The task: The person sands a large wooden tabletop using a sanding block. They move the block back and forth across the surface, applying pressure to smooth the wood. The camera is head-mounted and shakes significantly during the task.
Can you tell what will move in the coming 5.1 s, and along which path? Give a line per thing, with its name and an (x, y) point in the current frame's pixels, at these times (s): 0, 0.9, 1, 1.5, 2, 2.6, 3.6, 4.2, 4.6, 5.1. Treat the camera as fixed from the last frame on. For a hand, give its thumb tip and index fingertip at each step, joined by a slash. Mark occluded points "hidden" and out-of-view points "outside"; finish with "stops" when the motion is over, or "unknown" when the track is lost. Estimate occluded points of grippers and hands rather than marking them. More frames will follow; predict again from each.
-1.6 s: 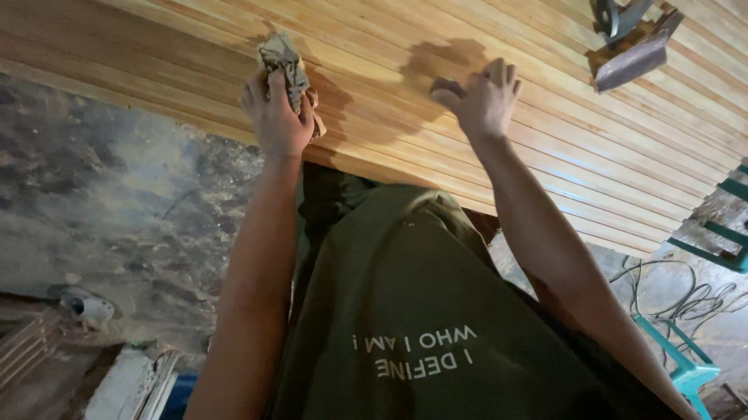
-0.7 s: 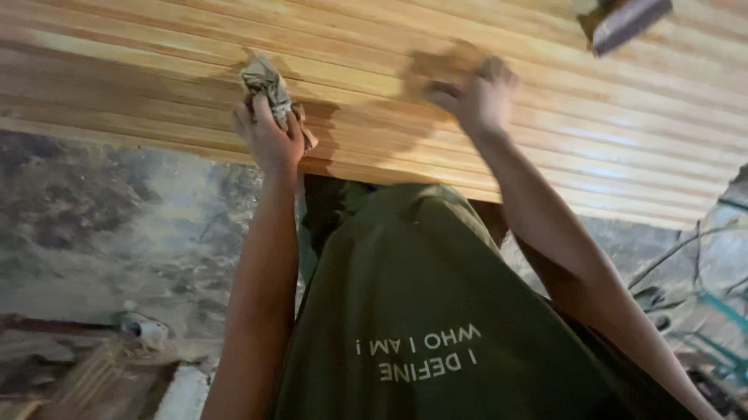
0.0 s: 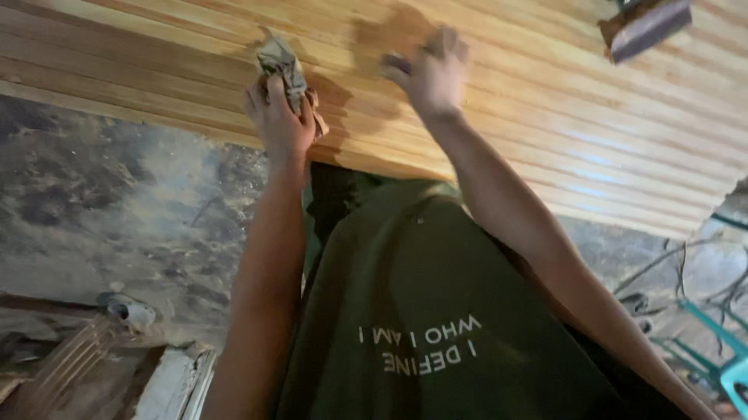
crumpled beige rag: (286, 75) (285, 78) (284, 76) (286, 75) (285, 76) (283, 79) (244, 69) (521, 117) (486, 96) (213, 85)
small dark sanding block: (399, 65) (377, 55) (395, 60) (413, 67) (458, 81) (524, 104) (435, 124) (552, 197) (573, 170) (465, 102)
left hand: (310, 79)/(277, 47) (305, 81)/(276, 53) (307, 82)/(274, 52) (308, 81)/(277, 52) (306, 71)/(276, 46) (303, 80)/(274, 51) (249, 54)/(204, 23) (548, 110)/(542, 121) (515, 93)/(513, 88) (209, 59)/(162, 50)
right hand: (380, 72)/(414, 64) (366, 64)/(402, 50) (371, 66)/(404, 48) (386, 71)/(405, 57) (436, 73)/(476, 59) (493, 101)/(516, 87) (416, 125)/(451, 131) (555, 197)/(553, 217) (567, 170)/(563, 191) (462, 101)/(475, 101)

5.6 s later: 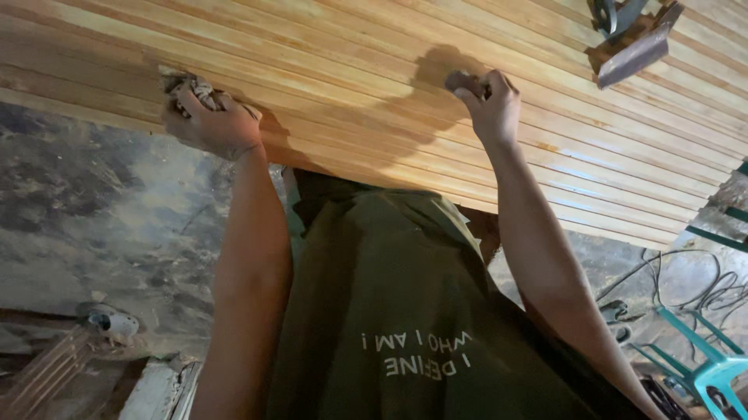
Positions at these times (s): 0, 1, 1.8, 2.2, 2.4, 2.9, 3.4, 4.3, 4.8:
small dark sanding block: (464, 84) (398, 57) (417, 61) (412, 59) (418, 58) (428, 56) (407, 53) (374, 40) (335, 27)
left hand: (201, 74)/(164, 67) (204, 76)/(163, 66) (204, 78)/(163, 66) (200, 77)/(165, 64) (207, 80)/(165, 67) (213, 74)/(170, 65) (209, 65)/(160, 55) (197, 54)/(154, 55) (206, 54)/(154, 53)
right hand: (450, 78)/(475, 80) (401, 66)/(420, 45) (406, 64)/(433, 46) (397, 59)/(421, 24) (402, 62)/(424, 43) (398, 55)/(427, 42) (382, 55)/(407, 44) (351, 41)/(374, 27) (322, 31)/(349, 10)

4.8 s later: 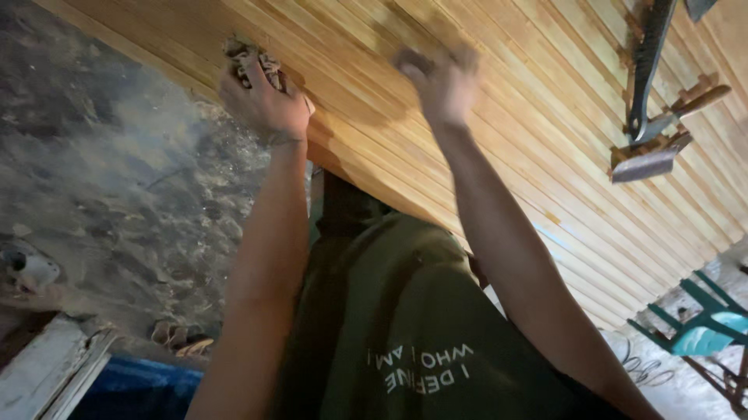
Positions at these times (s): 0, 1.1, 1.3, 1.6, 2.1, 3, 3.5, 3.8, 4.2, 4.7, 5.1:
small dark sanding block: (413, 62) (451, 76) (424, 54) (439, 73) (411, 54) (380, 19) outside (364, 5) (371, 12) outside (355, 3)
left hand: (288, 43)/(240, 25) (284, 48)/(246, 28) (285, 57)/(246, 35) (290, 51)/(245, 24) (288, 60)/(251, 35) (292, 68)/(255, 38) (299, 71)/(257, 39) stops
right hand: (399, 61)/(430, 52) (430, 72)/(457, 67) (409, 58)/(439, 28) (410, 60)/(443, 57) (385, 47)/(417, 41) (364, 24)/(394, 8) outside outside (342, 3)/outside outside outside

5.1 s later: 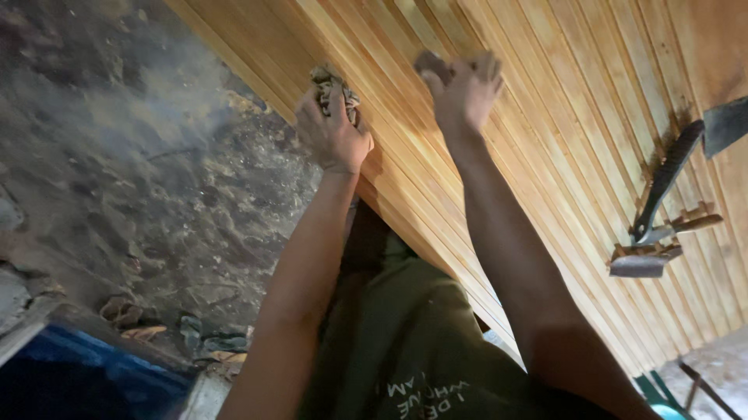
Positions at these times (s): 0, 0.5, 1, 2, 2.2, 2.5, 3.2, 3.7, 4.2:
crumpled beige rag: (335, 94) (335, 95) (330, 101) (323, 103) (324, 104) (331, 106) (328, 99) (329, 26) (495, 191)
small dark sanding block: (431, 66) (404, 34) (445, 103) (479, 158) (458, 112) (464, 123) (494, 159) (541, 290) (534, 321)
left hand: (360, 106)/(336, 72) (360, 109)/(337, 72) (356, 109)/(334, 74) (356, 96)/(317, 70) (353, 100)/(322, 67) (351, 94)/(329, 69) (355, 98)/(329, 67) outside (512, 201)/(518, 189)
right hand: (410, 57)/(440, 57) (394, 30)/(419, 15) (427, 96)/(456, 85) (465, 155)/(488, 153) (448, 114)/(469, 108) (449, 113)/(479, 110) (477, 147)/(501, 141) (538, 285)/(541, 297) (532, 316)/(530, 333)

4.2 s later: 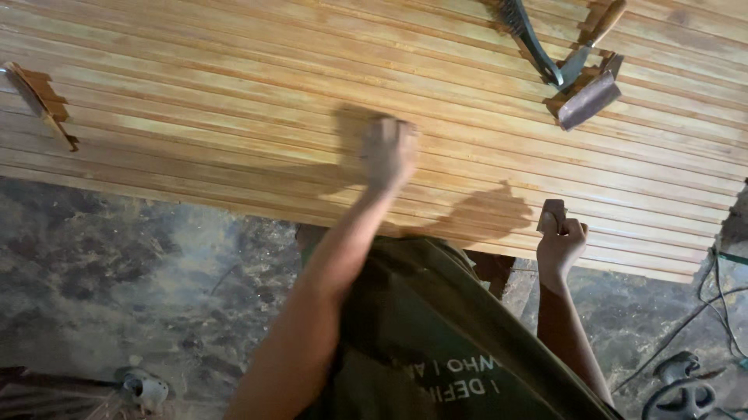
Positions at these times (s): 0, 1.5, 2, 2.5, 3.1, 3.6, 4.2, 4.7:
crumpled beige rag: (393, 134) hidden hidden hidden (271, 141) (264, 142) (272, 144) (277, 148)
small dark sanding block: (553, 215) (471, 172) (459, 145) (457, 149) (454, 130) (445, 132) (408, 124) (420, 125)
right hand: (548, 212)/(558, 228) (471, 167)/(468, 157) (454, 139)/(456, 137) (451, 136)/(456, 137) (441, 121)/(450, 122) (422, 128)/(439, 122) (408, 124)/(421, 117) (413, 123)/(424, 116)

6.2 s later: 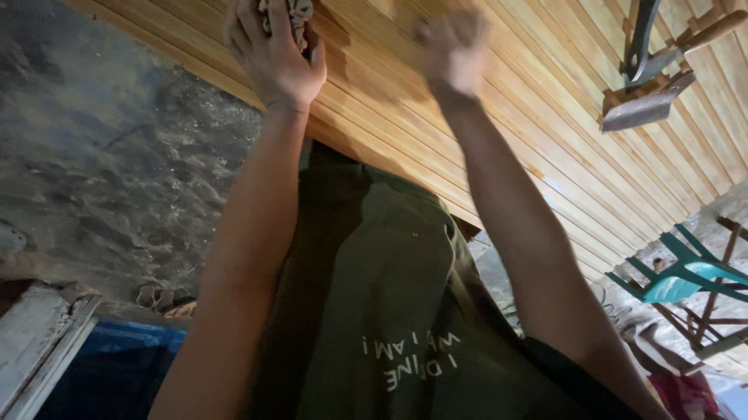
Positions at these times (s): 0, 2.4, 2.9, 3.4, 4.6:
crumpled beige rag: (290, 18) (291, 16) (289, 11) (289, 12) (275, 7)
small dark sanding block: (425, 30) hidden hidden (387, 25) (548, 153)

